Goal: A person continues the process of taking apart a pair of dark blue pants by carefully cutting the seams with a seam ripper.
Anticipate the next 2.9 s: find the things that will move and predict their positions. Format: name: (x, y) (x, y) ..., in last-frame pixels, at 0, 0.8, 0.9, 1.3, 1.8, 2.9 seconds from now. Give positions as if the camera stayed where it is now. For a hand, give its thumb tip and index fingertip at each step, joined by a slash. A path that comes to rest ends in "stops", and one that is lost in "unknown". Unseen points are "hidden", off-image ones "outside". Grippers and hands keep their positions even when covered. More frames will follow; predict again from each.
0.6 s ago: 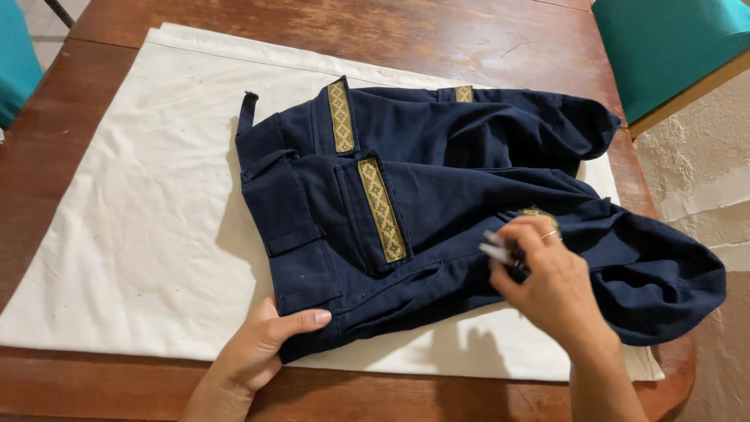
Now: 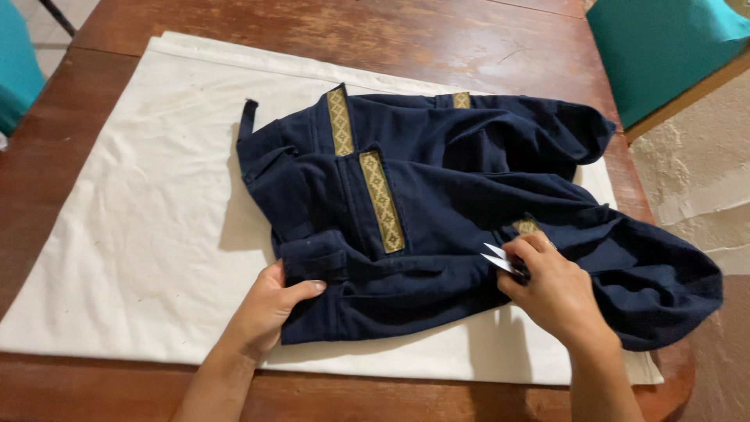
dark blue pants with gold trim: (463, 217) (454, 218) (453, 217) stops
small black-handled thread snips: (507, 264) (456, 302) (450, 301) (419, 281) (396, 315) (378, 313)
left hand: (325, 286)/(325, 261) (294, 261)/(317, 255) (288, 261)/(306, 277) (291, 271)/(266, 306) (329, 312)/(329, 315) (310, 303)/(301, 300)
right hand: (503, 278)/(506, 260) (440, 310)/(443, 289) (433, 306)/(434, 287) (403, 294)/(405, 265) (391, 328)/(383, 301) (362, 323)/(354, 288)

